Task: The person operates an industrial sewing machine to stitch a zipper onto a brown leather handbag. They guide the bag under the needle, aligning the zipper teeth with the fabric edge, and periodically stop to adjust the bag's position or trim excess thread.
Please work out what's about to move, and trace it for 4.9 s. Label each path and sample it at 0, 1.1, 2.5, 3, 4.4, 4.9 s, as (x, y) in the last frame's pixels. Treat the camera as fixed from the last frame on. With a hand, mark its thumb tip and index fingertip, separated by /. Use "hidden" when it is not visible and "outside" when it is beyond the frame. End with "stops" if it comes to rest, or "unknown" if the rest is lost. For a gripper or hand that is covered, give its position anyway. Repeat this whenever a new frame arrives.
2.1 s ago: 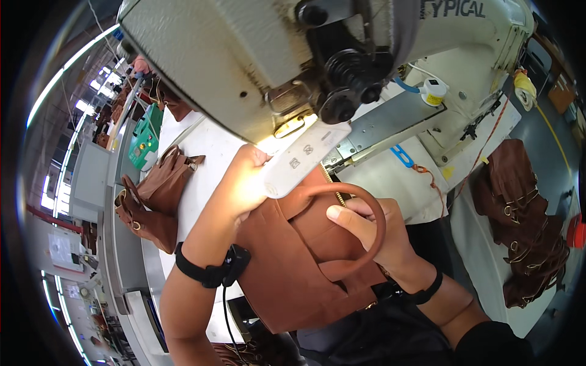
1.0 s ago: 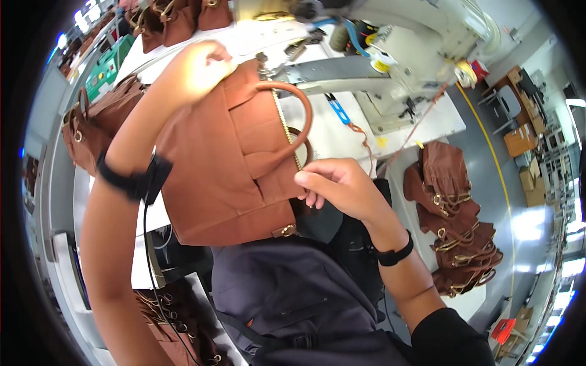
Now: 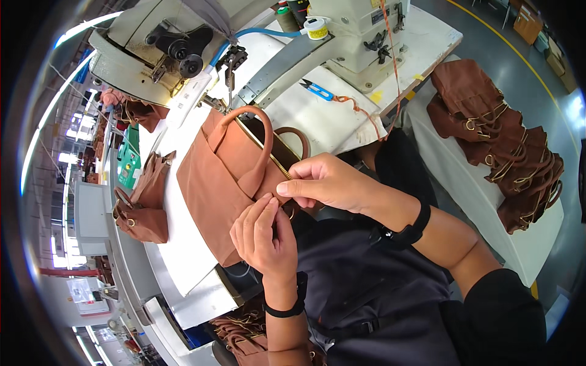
brown leather handbag with gold zipper: (229, 178) (231, 161) (223, 160) (216, 154) (196, 147) (196, 157)
left hand: (276, 209)/(273, 201) (289, 203)/(244, 161) (288, 186)/(232, 147) (279, 178)/(228, 140) (253, 149)/(228, 128) (235, 147)/(231, 135)
right hand: (278, 187)/(296, 200) (278, 191)/(297, 204) (269, 172)/(287, 184) (259, 161)/(276, 173) (246, 116)/(251, 134) (238, 130)/(239, 142)

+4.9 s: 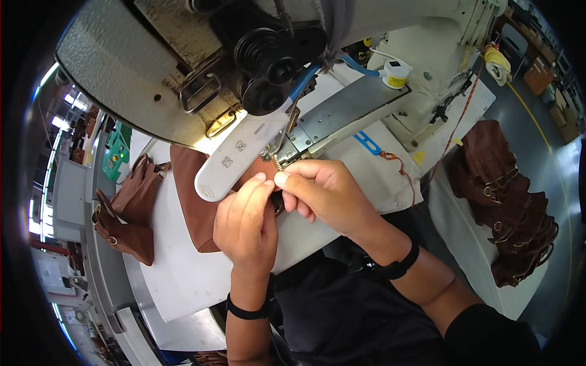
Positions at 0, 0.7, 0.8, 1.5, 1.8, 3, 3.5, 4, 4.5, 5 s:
brown leather handbag with gold zipper: (215, 201) (202, 196) (200, 193) (198, 198) (197, 199) (205, 206) (203, 209) (210, 206) (204, 189) (198, 195)
left hand: (266, 195)/(268, 183) (263, 188)/(264, 174) (262, 184)/(262, 171) (263, 180)/(263, 171) (260, 180)/(261, 169) (258, 171)/(258, 162) (255, 173)/(256, 163) (262, 167)/(256, 158) (255, 173)/(257, 158) (250, 172)/(254, 161)
right hand: (279, 179)/(276, 192) (278, 171)/(273, 186) (278, 169)/(273, 184) (277, 145)/(274, 158) (275, 148)/(273, 157) (274, 145)/(272, 157) (272, 148)/(266, 155) (305, 148)/(295, 137) unknown

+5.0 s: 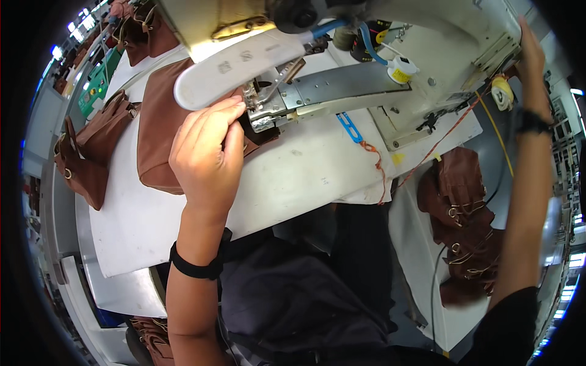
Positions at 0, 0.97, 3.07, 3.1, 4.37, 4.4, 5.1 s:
brown leather handbag with gold zipper: (169, 128) (179, 126) (204, 141) (205, 140) (246, 220) (245, 218) (251, 215)
sewing machine handwheel: (517, 38) (514, 60) hidden hidden hidden hidden (524, 38)
left hand: (231, 119)/(239, 108) (234, 118)/(241, 107) (217, 89)/(234, 65) (221, 85)/(239, 62) (242, 131)/(240, 127) (244, 134)/(242, 128) (258, 134)/(259, 111)
right hand: (520, 24)/(513, 29) (524, 50)/(514, 50) (376, 177)/(362, 157) (324, 187)/(316, 159) (271, 148)/(262, 145) (272, 147)/(262, 145) (284, 117)/(292, 113)

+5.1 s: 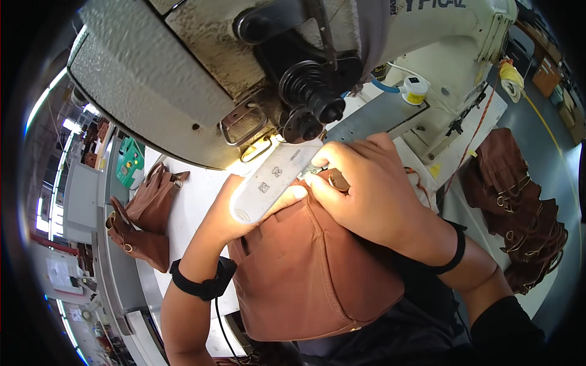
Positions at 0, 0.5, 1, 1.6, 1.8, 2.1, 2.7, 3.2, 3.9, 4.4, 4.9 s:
brown leather handbag with gold zipper: (311, 265) (313, 260) (312, 258) (313, 259) (312, 260) (312, 256) (307, 255) (270, 236) (256, 209) (243, 211) (256, 217)
left hand: (301, 194)/(296, 171) (305, 196)/(295, 160) (304, 195)/(296, 159) (301, 194)/(293, 154) (300, 191)/(289, 158) (303, 187)/(280, 187) (299, 188)/(287, 158) (258, 204)/(254, 181) (280, 227)/(276, 193) (276, 224)/(281, 189) (301, 233)/(294, 192)
right hand: (319, 177)/(325, 171) (322, 163)/(323, 164) (317, 170)/(310, 151) (317, 166)/(309, 152) (317, 165)/(308, 151) (317, 165)/(309, 150) (315, 162)/(309, 151) (329, 211)/(323, 205) (306, 177)/(321, 220) (306, 178)/(312, 206) (320, 204)/(302, 207)

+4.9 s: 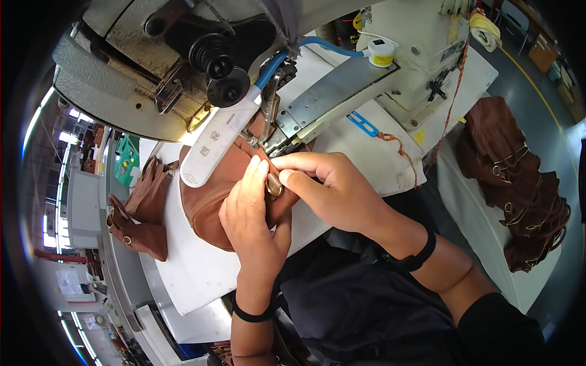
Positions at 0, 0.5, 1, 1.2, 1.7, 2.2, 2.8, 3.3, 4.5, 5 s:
brown leather handbag with gold zipper: (229, 192) (229, 190) (228, 189) (223, 188) (227, 184) (217, 190) (209, 187) (228, 178) (285, 239) (286, 236)
left hand: (278, 206)/(262, 164) (288, 207)/(261, 165) (288, 194)/(254, 158) (277, 179)/(251, 157) (266, 176)/(261, 175) (262, 171)/(261, 175) (251, 158)/(254, 158) (186, 183)/(167, 162) (243, 218)/(224, 186) (287, 234)/(259, 183)
right hand: (289, 174)/(273, 178) (285, 176)/(266, 173) (282, 168)/(272, 174) (287, 170)/(280, 175) (283, 185)/(289, 191) (280, 173)/(287, 183) (271, 158)/(286, 172) (288, 177)/(283, 162) (280, 197)/(275, 189) (283, 184)/(282, 198)

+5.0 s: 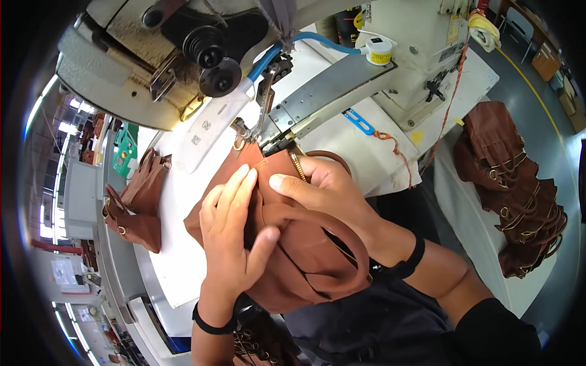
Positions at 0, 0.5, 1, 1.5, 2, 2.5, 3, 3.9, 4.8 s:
brown leather handbag with gold zipper: (279, 229) (281, 219) (279, 216) (280, 221) (286, 217) (282, 221) stops
left hand: (281, 227)/(255, 175) (310, 239)/(267, 173) (306, 224)/(262, 156) (296, 217)/(255, 153) (281, 207)/(259, 158) (278, 208)/(257, 158) (275, 206)/(257, 166) (272, 204)/(255, 153) (262, 203)/(252, 151)
right hand: (278, 176)/(277, 190) (289, 182)/(279, 183) (281, 166)/(271, 169) (278, 153)/(269, 165) (299, 116)/(287, 118) (281, 122)/(284, 116) (275, 138)/(284, 125) (274, 131)/(282, 120) (275, 127)/(279, 122)

